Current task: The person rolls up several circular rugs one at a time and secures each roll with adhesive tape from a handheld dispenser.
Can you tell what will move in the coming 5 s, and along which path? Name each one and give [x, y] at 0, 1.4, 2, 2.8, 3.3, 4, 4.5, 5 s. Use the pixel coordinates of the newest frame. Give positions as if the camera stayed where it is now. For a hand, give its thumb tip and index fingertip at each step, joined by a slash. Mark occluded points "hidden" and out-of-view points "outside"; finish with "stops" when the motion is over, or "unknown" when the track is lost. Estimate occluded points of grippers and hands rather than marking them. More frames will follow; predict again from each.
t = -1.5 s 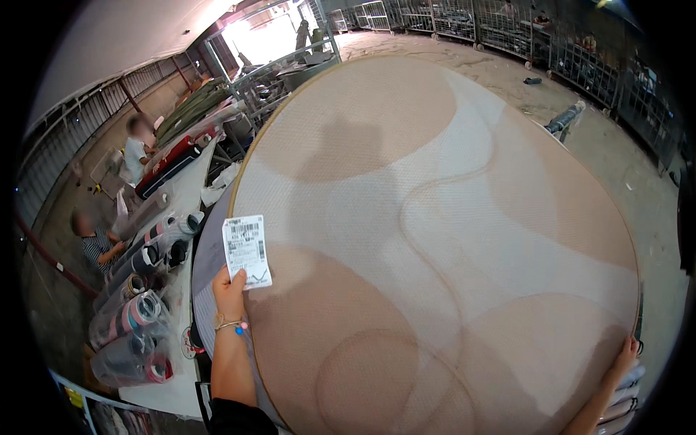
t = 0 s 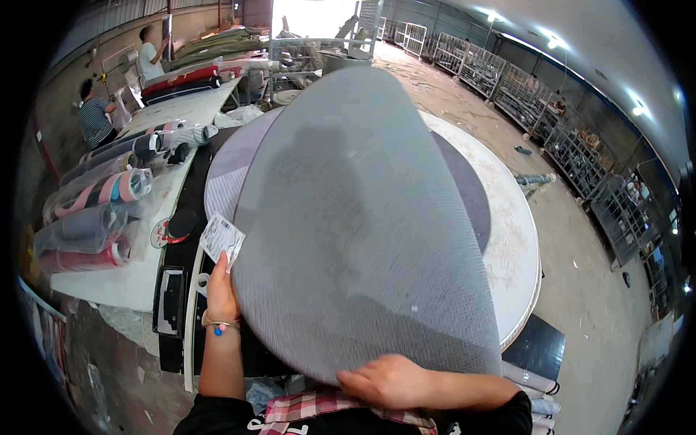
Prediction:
white shipping label: [222, 239] [229, 287] [231, 289] [232, 289] [241, 289] [248, 297] [252, 299] [246, 292]
left hand: [224, 254]/[239, 249] [238, 301]/[241, 297] [235, 301]/[240, 298] [239, 302]/[244, 299] [250, 304]/[256, 303] [259, 318]/[264, 316] [262, 324]/[267, 322] [254, 316]/[259, 318]
right hand: [357, 394]/[349, 374] [478, 296]/[487, 280] [427, 265]/[429, 264] [374, 250]/[373, 250] [334, 251]/[338, 252] [315, 199]/[315, 197] [254, 193]/[254, 191] [363, 243]/[366, 244]

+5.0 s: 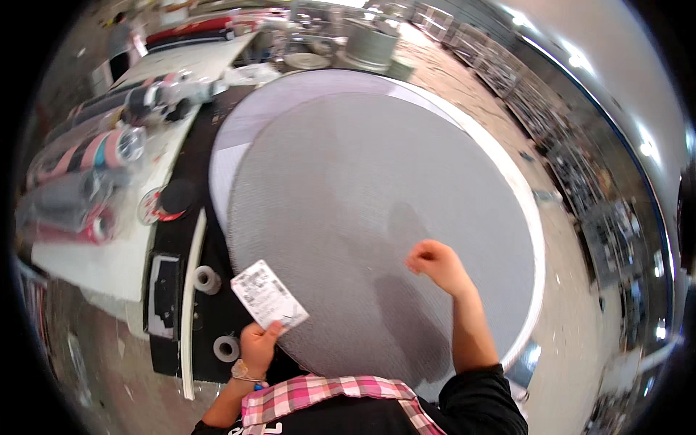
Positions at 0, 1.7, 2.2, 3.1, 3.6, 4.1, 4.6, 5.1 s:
white shipping label: [269, 296] [231, 337] [226, 313] stops
small black card: hidden hidden hidden [399, 250] [417, 225] stops
left hand: [278, 324]/[282, 324] [243, 350]/[240, 354] [171, 306]/[168, 305] [340, 380]/[340, 346] [380, 370]/[370, 361] [384, 348]/[383, 329] [392, 321]/[375, 309] [387, 328]/[383, 303]
right hand: [412, 257]/[415, 258] [376, 412]/[372, 407] [350, 405]/[347, 399] [416, 274]/[409, 277] [455, 385]/[464, 365] [451, 352]/[463, 336] [457, 328]/[468, 320] [449, 334]/[468, 308]

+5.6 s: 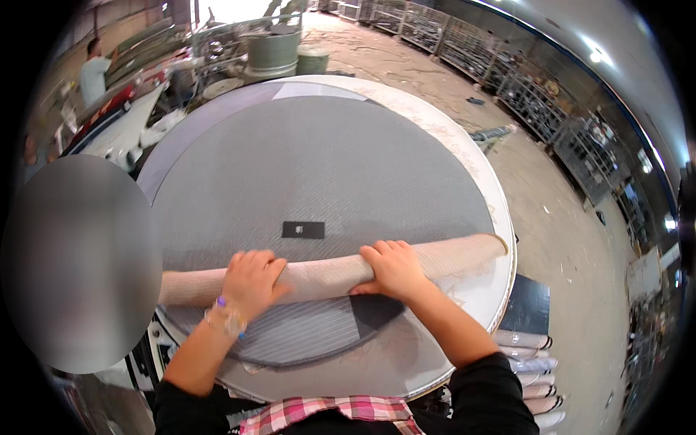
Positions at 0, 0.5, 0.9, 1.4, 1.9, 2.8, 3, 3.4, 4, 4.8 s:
round beige patterned rug with grey backing: [324, 228] [340, 211] [333, 207] [306, 187] [299, 166] [320, 210] [316, 213] [317, 211] [307, 300] [287, 251]
left hand: [289, 293]/[277, 268] [279, 274]/[274, 237] [277, 239]/[273, 206] [273, 198]/[272, 169] [275, 171]/[279, 143] [278, 243]/[277, 213] [278, 246]/[276, 216] [279, 245]/[281, 218] [311, 333]/[306, 321] [194, 367]/[192, 367]
right hand: [355, 291]/[366, 256] [342, 267]/[348, 236] [334, 242]/[339, 197] [311, 188]/[321, 161] [319, 167]/[309, 139] [403, 249]/[408, 244] [406, 310]/[403, 307] [391, 307]/[380, 271] [376, 331]/[368, 303] [324, 233]/[338, 234]

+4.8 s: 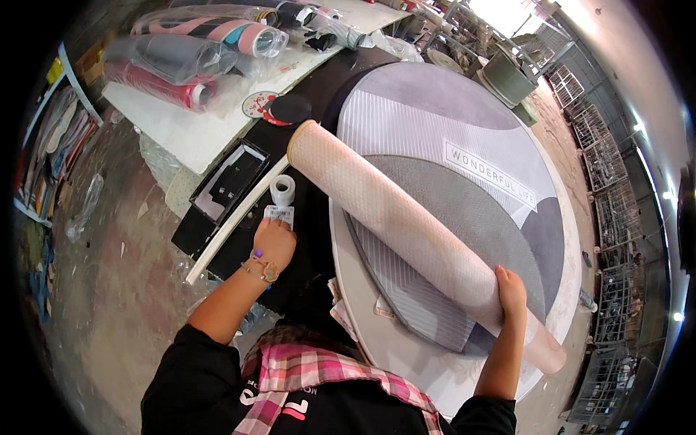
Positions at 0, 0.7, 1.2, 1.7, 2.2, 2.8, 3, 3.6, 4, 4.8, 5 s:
round beige patterned rug with grey backing: [419, 234] [416, 245] [408, 251] [400, 264] [424, 248] [488, 238] [490, 231] [432, 306] [420, 260] [448, 305] [448, 305]
white shipping label: [278, 219] [282, 211] [289, 105] [334, 160] [337, 152] [341, 138] stops
roll of clear tape: [268, 257] [268, 257] [268, 257] [268, 257] [268, 257] [268, 257] [268, 257] [268, 257] [268, 257] [497, 271] [492, 264]
left hand: [289, 241]/[286, 239] [268, 213]/[276, 209] [272, 113]/[286, 101] [301, 154]/[309, 152] [298, 142]/[298, 125] [469, 233]/[474, 207] [473, 230]/[499, 207] [432, 306]/[448, 296] [351, 269]/[361, 237] [500, 282]/[517, 260] [513, 259]/[516, 250]
right hand: [500, 268]/[496, 274] [499, 274]/[496, 283] [495, 297]/[494, 298] [489, 325]/[495, 316] [498, 276]/[495, 282] [522, 251]/[523, 248] [516, 229]/[512, 237] [478, 307]/[474, 317] [483, 271]/[476, 279] [479, 288]/[527, 259] [483, 283]/[528, 254]

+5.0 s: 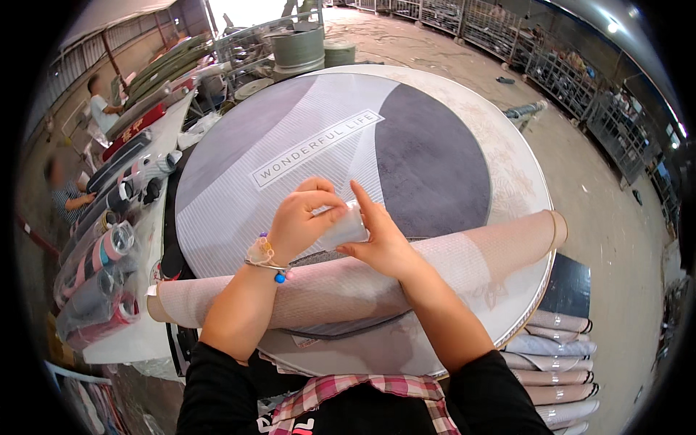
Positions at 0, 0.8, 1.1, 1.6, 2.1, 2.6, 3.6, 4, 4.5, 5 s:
round beige patterned rug with grey backing: [359, 285] [366, 285] [360, 239] [340, 205] [334, 166] [355, 268] [304, 165] [345, 238] [391, 283] [522, 403]
roll of clear tape: [344, 225] [385, 333] [373, 277] [355, 243] [341, 215] [373, 335] [332, 256] [368, 334] [347, 367] outside
left hand: [339, 210]/[339, 197] [343, 253]/[321, 267] [338, 236]/[324, 228] [324, 195]/[316, 181] [324, 144]/[321, 152] [348, 280]/[344, 261] [324, 159]/[310, 144] [176, 252]/[158, 240] [126, 337]/[122, 325] [381, 372]/[379, 362]
right hand: [339, 254]/[355, 184] [379, 333]/[380, 296] [361, 269]/[375, 230] [341, 238]/[353, 201] [344, 179]/[342, 195] [365, 300]/[364, 292] [324, 229]/[323, 240] [357, 299]/[338, 302] [355, 349]/[341, 331] [514, 421]/[511, 410]

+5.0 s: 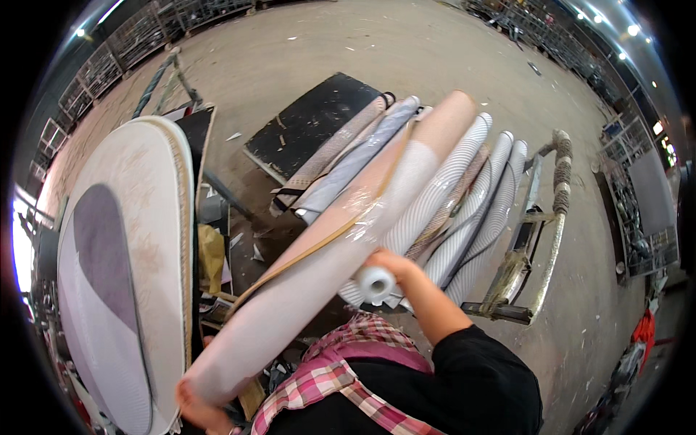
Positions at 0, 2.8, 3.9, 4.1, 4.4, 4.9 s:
roll of clear tape: [375, 283] outside stops
round purple-grey "Wonderful Life" rug: [103, 304] [98, 348] [93, 351] [93, 351] [88, 349] [115, 387]
white shipping label: hidden [146, 397] [147, 387] [150, 411] [149, 431] hidden
left hand: [184, 383]/[182, 378] [169, 402]/[158, 398] [158, 398]/[162, 392] [163, 414]/[165, 409] [160, 434]/[160, 428] outside
right hand: [358, 263]/[349, 256] [100, 322]/[106, 332] [154, 370]/[156, 370] [135, 245]/[140, 238] [98, 242]/[108, 238] [135, 271]/[117, 274]

